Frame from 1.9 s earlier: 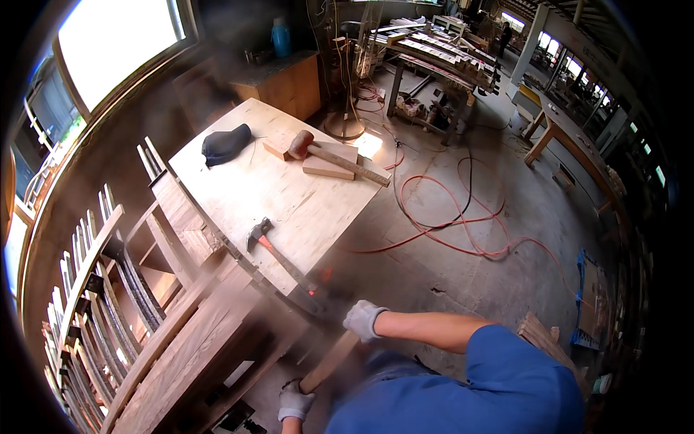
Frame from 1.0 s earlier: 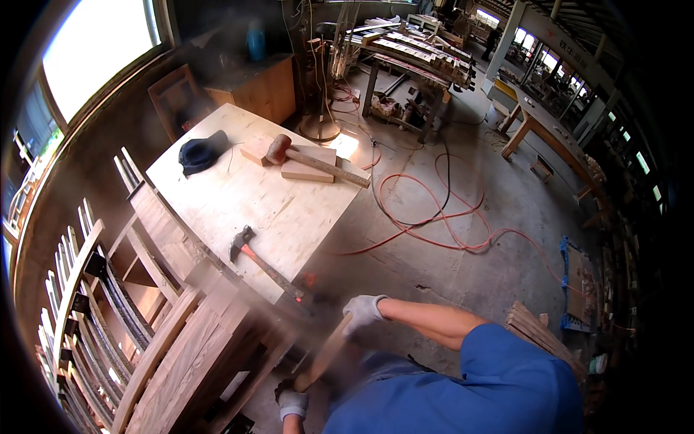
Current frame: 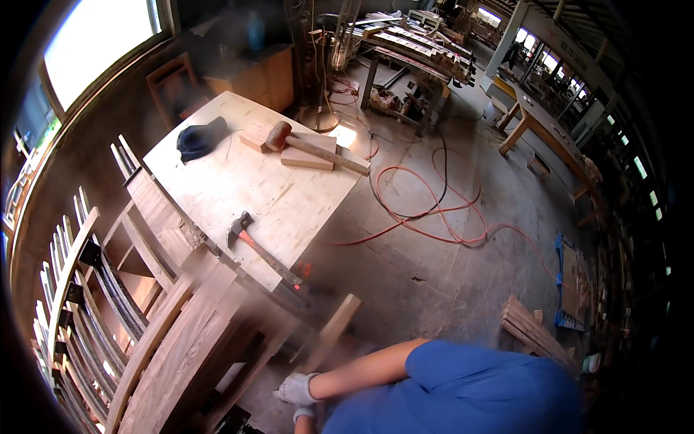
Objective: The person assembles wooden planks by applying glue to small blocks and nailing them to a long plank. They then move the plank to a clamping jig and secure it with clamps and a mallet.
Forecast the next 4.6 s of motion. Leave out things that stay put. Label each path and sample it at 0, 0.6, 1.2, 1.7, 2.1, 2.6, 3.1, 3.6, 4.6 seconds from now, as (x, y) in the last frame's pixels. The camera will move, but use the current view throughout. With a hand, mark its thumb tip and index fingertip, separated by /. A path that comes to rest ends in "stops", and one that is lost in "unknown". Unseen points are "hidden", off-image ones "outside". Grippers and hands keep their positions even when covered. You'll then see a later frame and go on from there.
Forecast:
wooden wrench handle with a center hole: (329, 336) (323, 345) (315, 363) (314, 359) (338, 318) (317, 371) (332, 328) (335, 326) (338, 338)
left hand: (316, 386)/(309, 385) (311, 401)/(307, 398) (313, 409)/(311, 408) (326, 405)/(320, 406) (327, 406)/(324, 407) (338, 414)/(335, 415) (329, 410)/(328, 410) (324, 406)/(321, 406) (322, 414)/(322, 414)
right hand: (293, 402)/(286, 395) (337, 356)/(332, 338) (324, 387)/(318, 368) (323, 384)/(299, 372) (339, 355)/(335, 341) (329, 376)/(298, 362) (345, 343)/(337, 333) (334, 294)/(332, 300) (318, 387)/(310, 378)

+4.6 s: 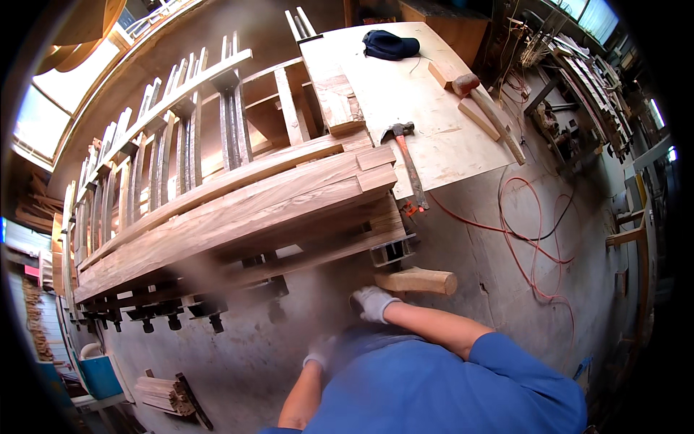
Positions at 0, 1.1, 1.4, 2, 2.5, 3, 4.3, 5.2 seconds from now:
wooden wrench handle with a center hole: (410, 281) (407, 280) (414, 277) (413, 276) (425, 293) (423, 304) (465, 225) (444, 122)
left hand: (333, 337)/(332, 337) (338, 333)/(338, 334) (338, 339)/(335, 338) (379, 299)/(363, 276) (395, 322)/(390, 307) (369, 319)/(363, 308) (417, 281)/(409, 254) (349, 149)/(322, 124)
right hand: (360, 310)/(358, 298) (360, 310)/(358, 306) (407, 309)/(410, 300) (396, 296)/(401, 284) (416, 299)/(424, 288) (414, 310)/(427, 291) (505, 187)/(492, 187) (465, 163)/(470, 159)

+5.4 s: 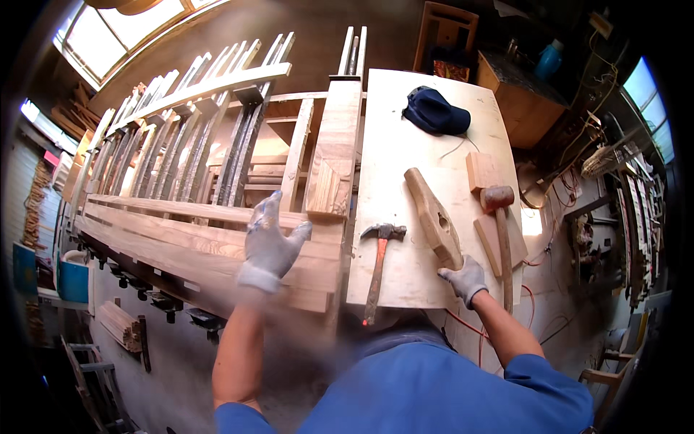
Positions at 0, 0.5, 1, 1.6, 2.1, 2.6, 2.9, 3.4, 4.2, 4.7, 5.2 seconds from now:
thick rectangular wooden block: (335, 149) (338, 132) (354, 140) (374, 135) (368, 142) (293, 110) (293, 110) (300, 104) stops
left hand: (306, 226)/(276, 193) (349, 202)/(306, 167) (388, 186)/(341, 175) (377, 167)/(371, 174) (379, 164)/(381, 167) (358, 150)/(339, 149) (411, 254)/(396, 243) (418, 283)/(399, 269) (416, 302)/(398, 290) (408, 309)/(391, 298) (412, 300)/(394, 292)
right hand: (442, 273)/(457, 264) (441, 275)/(452, 260) (441, 244)/(455, 215) (421, 186)/(424, 169) (420, 194)/(423, 189) (337, 113)/(338, 115) (348, 98)/(353, 104) (355, 116)/(358, 85) stops

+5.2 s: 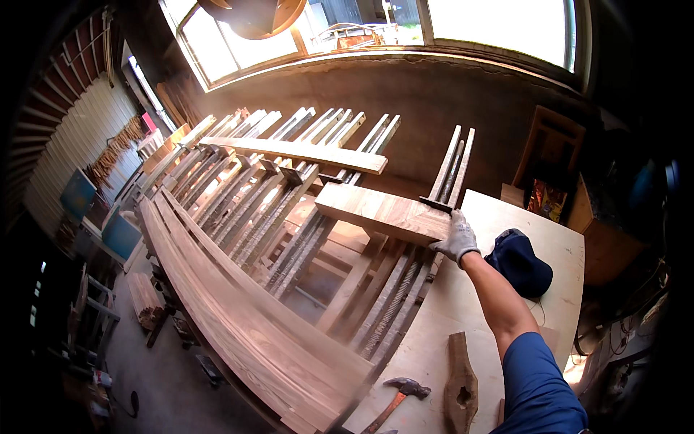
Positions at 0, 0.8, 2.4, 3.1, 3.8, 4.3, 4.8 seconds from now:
thick rectangular wooden block: (384, 213) (395, 216) (432, 231) stops
left hand: outside/(392, 433) outside/(391, 432) outside outside outside outside outside
right hand: (431, 246)/(452, 211) (441, 247)/(462, 218) (404, 326)/(412, 295) outside/(399, 425) outside outside (434, 433)/(455, 418)

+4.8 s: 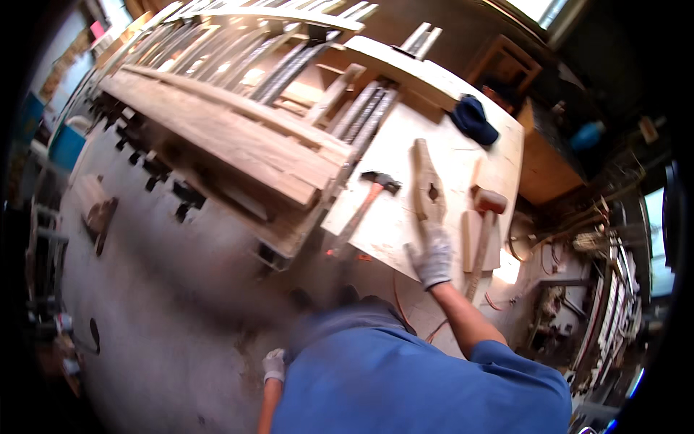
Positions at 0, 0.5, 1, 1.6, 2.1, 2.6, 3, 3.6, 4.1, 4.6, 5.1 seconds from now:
wooden wrench handle with a center hole: (428, 191) (439, 180) (196, 172) (155, 265) (143, 222) (123, 200) (111, 185) (98, 167) (89, 145) (90, 123) (99, 121)
left hand: (284, 352)/(284, 350) (301, 369)/(302, 367) (264, 353)/(265, 351) (237, 356)/(246, 357) (206, 316)/(211, 317) (166, 308)/(172, 310) (105, 264)/(109, 265) (120, 253)/(123, 256) (94, 222)/(94, 223) (89, 151)/(91, 151) (99, 117)/(99, 116)
right hand: (409, 247)/(428, 229) (430, 210)/(433, 213) (212, 257)/(213, 237) (176, 272)/(176, 262) (155, 222)/(157, 218) (124, 221)/(127, 216) (106, 212)/(108, 207) (101, 172)/(106, 170) (88, 157)/(94, 156) (88, 136)/(94, 135) (95, 135)/(103, 134)

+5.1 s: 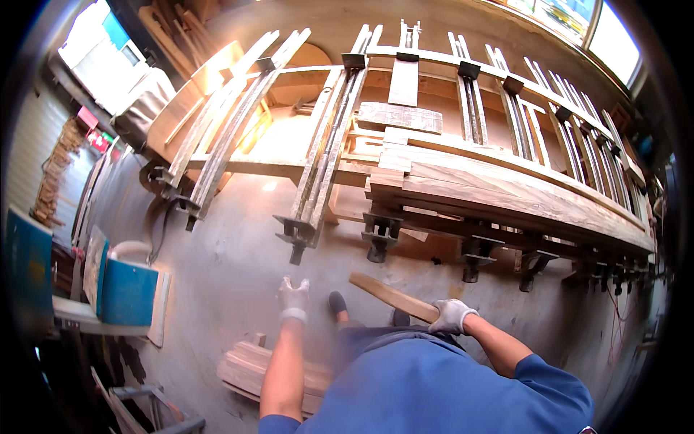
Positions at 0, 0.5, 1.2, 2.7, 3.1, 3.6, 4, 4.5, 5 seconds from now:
wooden wrench handle with a center hole: (398, 299) (391, 299) (386, 294) (384, 270) (381, 277) (398, 275) (367, 257) (393, 284) (370, 261)
left hand: (308, 281)/(292, 275) (321, 255)/(322, 256) (311, 229)/(314, 231) (341, 269)/(345, 260) (367, 285)/(367, 272) (368, 300)/(375, 298) (348, 273)/(355, 267) (417, 311)/(425, 301) (370, 273)/(372, 264)
right hand: (431, 329)/(438, 316) (407, 340)/(426, 333) (411, 330)/(424, 320) (429, 287)/(435, 276) (389, 270)/(404, 258) (319, 268)/(321, 255) (384, 249)/(390, 231) (424, 253)/(433, 238) (419, 263)/(428, 253)

